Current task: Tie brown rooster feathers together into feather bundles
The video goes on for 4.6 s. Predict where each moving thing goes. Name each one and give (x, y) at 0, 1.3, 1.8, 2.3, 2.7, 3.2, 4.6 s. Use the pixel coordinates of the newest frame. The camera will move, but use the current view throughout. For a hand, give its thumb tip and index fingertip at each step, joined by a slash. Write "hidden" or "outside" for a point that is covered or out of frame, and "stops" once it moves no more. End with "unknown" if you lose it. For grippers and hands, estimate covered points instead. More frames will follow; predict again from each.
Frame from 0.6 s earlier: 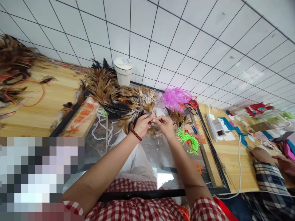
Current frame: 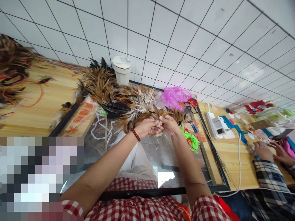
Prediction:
small brown rooster feather bundle: (157, 115) (147, 112) (146, 111) (150, 110) stops
left hand: (161, 122)/(161, 125) (152, 113)/(152, 114) (152, 112)/(151, 114) (154, 114)/(154, 115) (158, 117)/(157, 119) (154, 115)/(154, 116) (156, 116)/(154, 119)
right hand: (160, 117)/(161, 122) (164, 119)/(162, 115) (164, 117)/(162, 118) (159, 118)/(163, 115) (155, 121)/(161, 117) (161, 117)/(160, 118) (154, 118)/(156, 121)

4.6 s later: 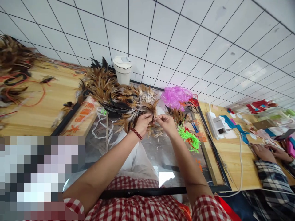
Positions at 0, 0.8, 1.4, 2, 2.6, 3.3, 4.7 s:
small brown rooster feather bundle: (150, 111) (149, 110) (152, 111) (152, 113) (149, 113) (157, 114) (145, 109)
left hand: (156, 116)/(154, 118) (155, 114)/(154, 116) (157, 116)/(157, 117) (159, 119)/(157, 120) (156, 117)/(156, 117) (163, 123)/(163, 126) (151, 110)/(152, 112)
right hand: (155, 118)/(156, 121) (163, 115)/(162, 116) (160, 114)/(158, 113) (157, 115)/(155, 118) (154, 119)/(160, 107) (161, 119)/(163, 124) (164, 117)/(162, 115)

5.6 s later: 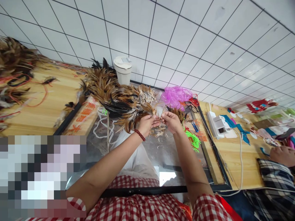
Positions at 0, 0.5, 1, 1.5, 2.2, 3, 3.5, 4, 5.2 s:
small brown rooster feather bundle: (150, 110) (154, 112) (151, 111) (152, 111) (153, 110) (149, 109) (149, 109) (154, 110) (159, 112)
left hand: (157, 115)/(157, 118) (161, 119)/(161, 122) (159, 115)/(157, 118) (159, 115)/(158, 119) (159, 116)/(159, 119) (155, 113)/(156, 116) (156, 113)/(156, 116) (157, 118)/(157, 121) (162, 120)/(161, 123)
right hand: (161, 115)/(162, 116) (158, 116)/(160, 118) (156, 118)/(156, 118) (158, 117)/(158, 116) (162, 121)/(161, 120) (161, 131)/(160, 130) (163, 117)/(163, 119) (161, 120)/(159, 120) (163, 115)/(162, 116)

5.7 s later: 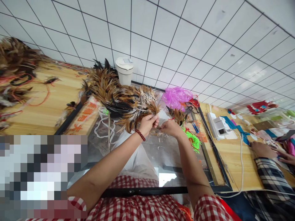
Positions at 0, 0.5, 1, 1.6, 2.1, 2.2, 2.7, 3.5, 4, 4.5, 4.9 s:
small brown rooster feather bundle: (154, 110) (151, 107) (149, 110) (150, 114) (156, 114) (156, 114) (155, 113) (154, 115) (155, 115) (159, 117) (153, 114)
left hand: (159, 115)/(159, 118) (155, 113)/(155, 116) (155, 115)/(155, 118) (157, 118)/(156, 121) (160, 121)/(159, 123) (161, 121)/(159, 124) (159, 120)/(159, 124) (159, 122)/(158, 125) (157, 123)/(157, 126) (159, 124)/(159, 127) (157, 121)/(157, 123)
right hand: (161, 130)/(163, 131) (159, 121)/(161, 122) (166, 120)/(166, 121) (163, 122)/(164, 120) (161, 123)/(163, 124) (161, 124)/(163, 124) (162, 122)/(165, 123) (162, 122)/(164, 122) (166, 122)/(168, 122) (161, 125)/(163, 124) (167, 123)/(169, 125)

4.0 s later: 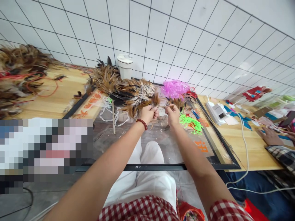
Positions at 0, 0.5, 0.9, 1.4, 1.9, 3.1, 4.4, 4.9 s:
small brown rooster feather bundle: (155, 101) (159, 103) (153, 100) (158, 103) (162, 107) (148, 99) (160, 102) (151, 98)
left hand: (158, 109)/(158, 111) (159, 111)/(159, 113) (157, 107)/(158, 109) (159, 109)/(160, 112) (164, 116)/(161, 119) (151, 103)/(152, 105) (159, 109)/(158, 113) (153, 104)/(155, 106)
right hand: (166, 107)/(168, 108) (161, 110)/(163, 109) (167, 106)/(169, 109) (160, 109)/(161, 111) (164, 115)/(163, 117) (165, 114)/(157, 110) (160, 110)/(159, 112) (165, 112)/(164, 113)

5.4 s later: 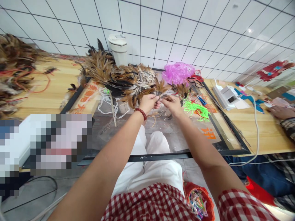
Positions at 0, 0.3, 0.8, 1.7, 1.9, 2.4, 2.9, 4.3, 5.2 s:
small brown rooster feather bundle: (160, 88) (162, 92) (155, 85) (161, 89) (161, 90) (157, 89) (147, 83) (165, 92) (145, 84)
left hand: (159, 97)/(160, 101) (160, 100)/(160, 103) (156, 94)/(157, 96) (162, 99)/(161, 101) (162, 99)/(161, 102) (161, 96)/(160, 98) (154, 89)/(154, 92) (162, 102)/(162, 106) (150, 91)/(151, 93)
right hand: (160, 100)/(163, 103) (163, 104)/(162, 104) (167, 104)/(168, 104) (161, 98)/(163, 101) (162, 98)/(163, 102) (158, 101)/(166, 84) (158, 116)/(155, 113) (165, 100)/(164, 102) (168, 101)/(163, 99)

